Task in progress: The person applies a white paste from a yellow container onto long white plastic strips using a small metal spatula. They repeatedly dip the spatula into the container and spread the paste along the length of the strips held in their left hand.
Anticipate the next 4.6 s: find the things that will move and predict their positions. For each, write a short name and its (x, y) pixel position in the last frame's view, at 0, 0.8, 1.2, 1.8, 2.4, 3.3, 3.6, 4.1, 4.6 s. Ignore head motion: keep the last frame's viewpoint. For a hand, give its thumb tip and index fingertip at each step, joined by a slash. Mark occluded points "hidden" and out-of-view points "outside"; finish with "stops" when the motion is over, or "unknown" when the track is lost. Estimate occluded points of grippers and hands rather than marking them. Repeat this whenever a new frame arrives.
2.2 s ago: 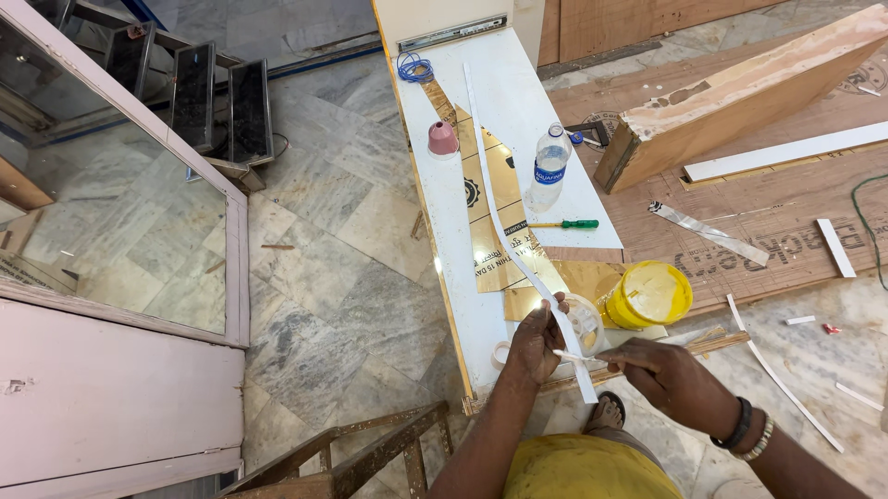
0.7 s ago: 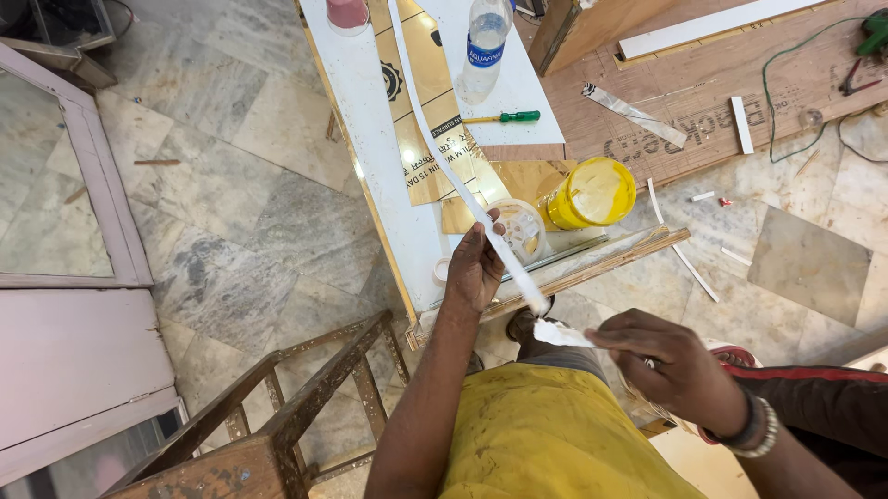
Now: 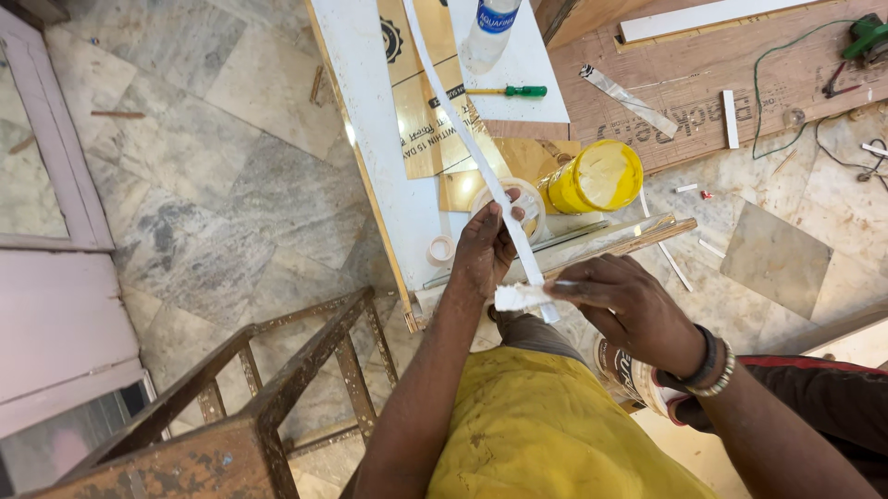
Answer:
long white plastic strip: (451, 114) (437, 128) (433, 127) (449, 129) (455, 126) (452, 124) (452, 120) (453, 114) (437, 114)
small metal spatula: (530, 294) (539, 305) (555, 329) (537, 278) (526, 242) (543, 281) (558, 314) (546, 267) (576, 277)
right hand: (581, 306)/(551, 286) (588, 323)/(560, 301) (604, 335)/(575, 312) (569, 298)/(555, 283) (558, 267)/(545, 247) (588, 291)/(565, 277) (606, 328)/(575, 308) (585, 293)/(569, 267) (612, 297)/(599, 280)

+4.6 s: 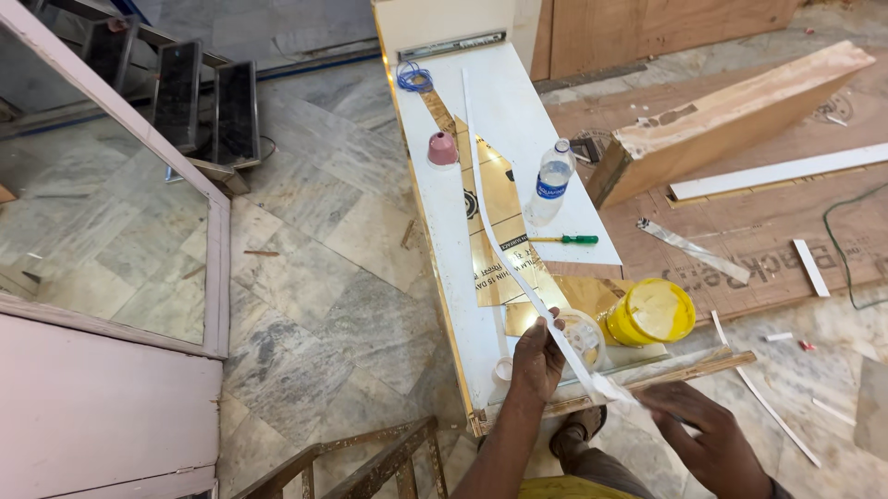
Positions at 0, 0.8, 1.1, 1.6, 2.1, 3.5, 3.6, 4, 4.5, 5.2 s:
long white plastic strip: (497, 249) (520, 251) (554, 256) (572, 291) (556, 294) outside outside outside (822, 54) (789, 99)
small metal spatula: (619, 394) (662, 299) (650, 300) hidden hidden hidden hidden hidden hidden hidden
left hand: (538, 321)/(552, 314) (539, 323)/(554, 314) (560, 316)/(575, 303) (602, 411)/(611, 381) outside/(543, 485) (868, 150)/(804, 113) (853, 144)/(802, 105) (742, 139)/(705, 105) (652, 173)/(629, 143) (715, 199)/(673, 140)
right hand: (656, 417)/(641, 398) (685, 304)/(683, 293) (661, 292)/(652, 272) (565, 220)/(533, 238) (615, 162)/(557, 156) outside outside outside outside outside

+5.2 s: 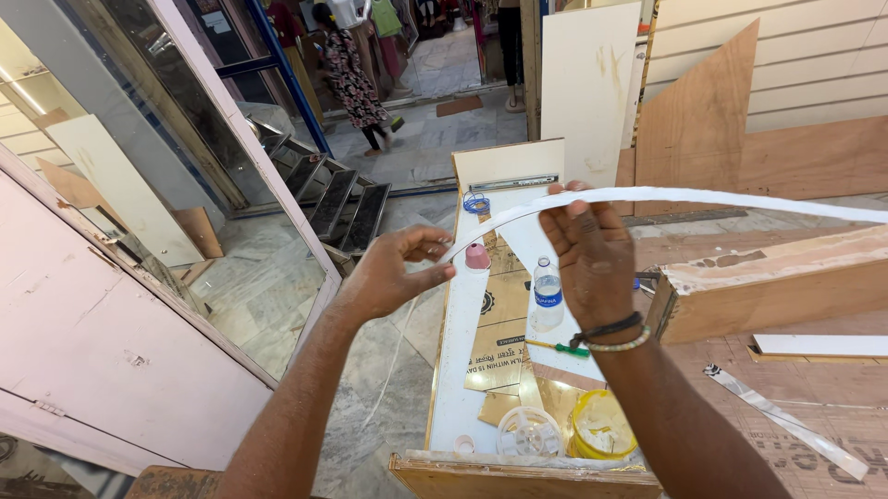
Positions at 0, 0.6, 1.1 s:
long white plastic strip: (497, 220) (520, 238) (543, 245)
left hand: (455, 274)/(449, 238) (468, 280)/(471, 261) (461, 291)/(466, 276)
right hand: (579, 206)/(575, 190) (608, 216)/(592, 200) (681, 215)/(668, 197)

